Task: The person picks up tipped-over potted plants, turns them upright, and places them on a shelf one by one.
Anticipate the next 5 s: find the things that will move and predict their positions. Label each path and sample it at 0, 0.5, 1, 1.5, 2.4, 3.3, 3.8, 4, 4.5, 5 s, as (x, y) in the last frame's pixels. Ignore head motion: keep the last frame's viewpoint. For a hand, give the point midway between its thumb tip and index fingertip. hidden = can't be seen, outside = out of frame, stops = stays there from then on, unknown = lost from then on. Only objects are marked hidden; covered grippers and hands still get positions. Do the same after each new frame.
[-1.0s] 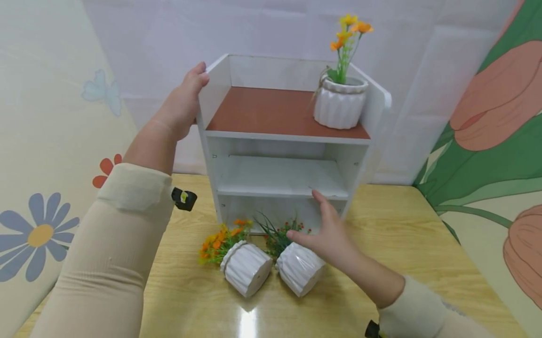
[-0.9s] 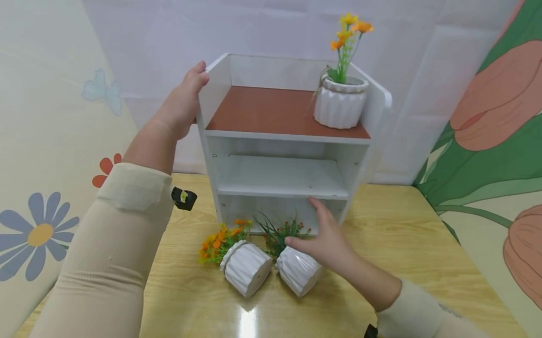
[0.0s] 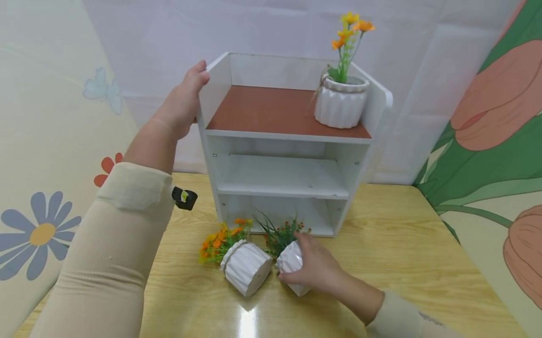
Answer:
white ribbed pot with green grass and small red flowers: (296, 265) (295, 264) (298, 264) (304, 267) (312, 271) (309, 266) (313, 268) (315, 267) (315, 266) (314, 261)
right hand: (279, 254) (281, 257) (285, 254) (293, 257) (304, 267) (302, 260) (306, 260) (307, 260) (310, 259) (310, 255)

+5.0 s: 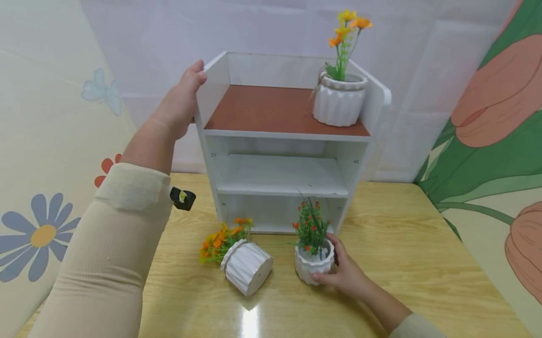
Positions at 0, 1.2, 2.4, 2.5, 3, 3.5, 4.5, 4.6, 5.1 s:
white ribbed pot with green grass and small red flowers: (314, 260) (313, 256) (312, 255) (312, 254) (312, 251) (310, 247) (311, 229) (310, 226) (308, 208)
right hand: (310, 254) (307, 252) (304, 247) (303, 246) (303, 243) (301, 239) (301, 218) (301, 215) (299, 195)

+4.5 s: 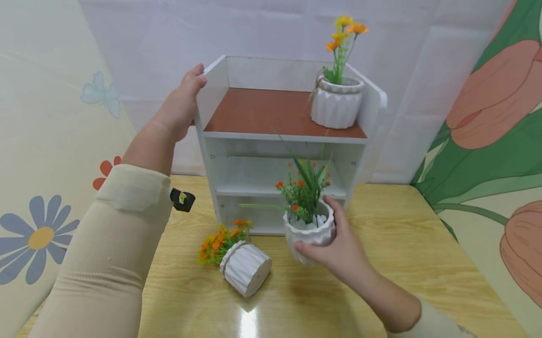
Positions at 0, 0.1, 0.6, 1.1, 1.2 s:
white ribbed pot with green grass and small red flowers: (309, 229) (308, 226) (306, 208) (303, 188) (303, 182)
right hand: (300, 218) (300, 215) (297, 196) (295, 175) (295, 169)

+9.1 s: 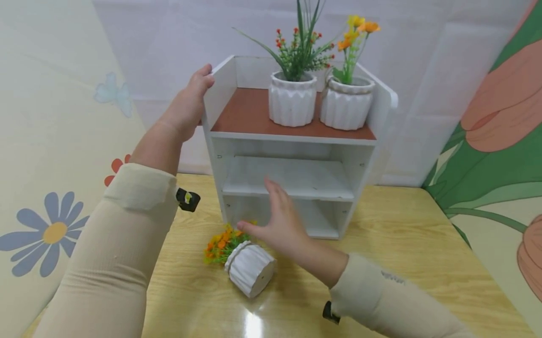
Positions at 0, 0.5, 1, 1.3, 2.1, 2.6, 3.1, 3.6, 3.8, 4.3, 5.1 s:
white ribbed pot with bushy yellow and orange flowers: (250, 267) (250, 267) (250, 267) (247, 267) (246, 266) (248, 266) (254, 268) (262, 272) (266, 274) (273, 276) (279, 279)
right hand: (241, 199) (232, 225) (225, 246) (225, 251) (229, 256) (233, 255) (239, 255) (251, 262) (256, 265) (263, 267) (271, 267)

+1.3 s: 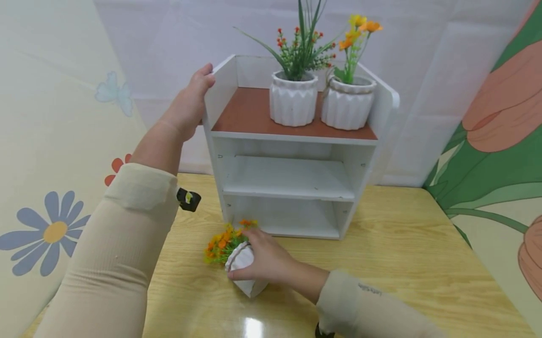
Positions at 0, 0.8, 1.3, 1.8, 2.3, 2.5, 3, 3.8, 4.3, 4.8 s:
white ribbed pot with bushy yellow and orange flowers: (247, 267) (247, 266) (248, 266) (254, 268) (263, 272) (267, 274) (273, 276) (280, 279) stops
right hand: (225, 251) (230, 256) (233, 255) (240, 255) (251, 262) (256, 265) (263, 267) (271, 267) stops

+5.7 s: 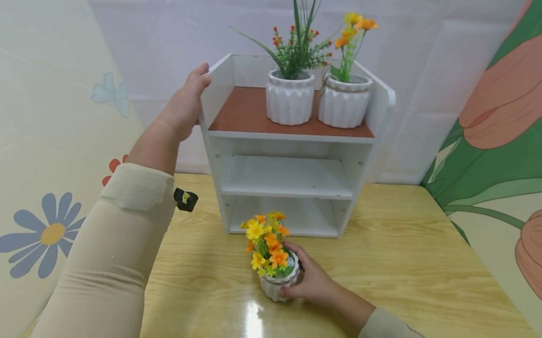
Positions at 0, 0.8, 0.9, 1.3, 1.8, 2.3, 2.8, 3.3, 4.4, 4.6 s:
white ribbed pot with bushy yellow and orange flowers: (279, 275) (277, 274) (277, 274) (277, 266) (276, 257) (271, 247) (266, 232) (258, 208) (243, 144) (241, 133)
right hand: (270, 267) (269, 267) (269, 266) (270, 258) (267, 249) (262, 239) (256, 222) (250, 196) (236, 127) (232, 115)

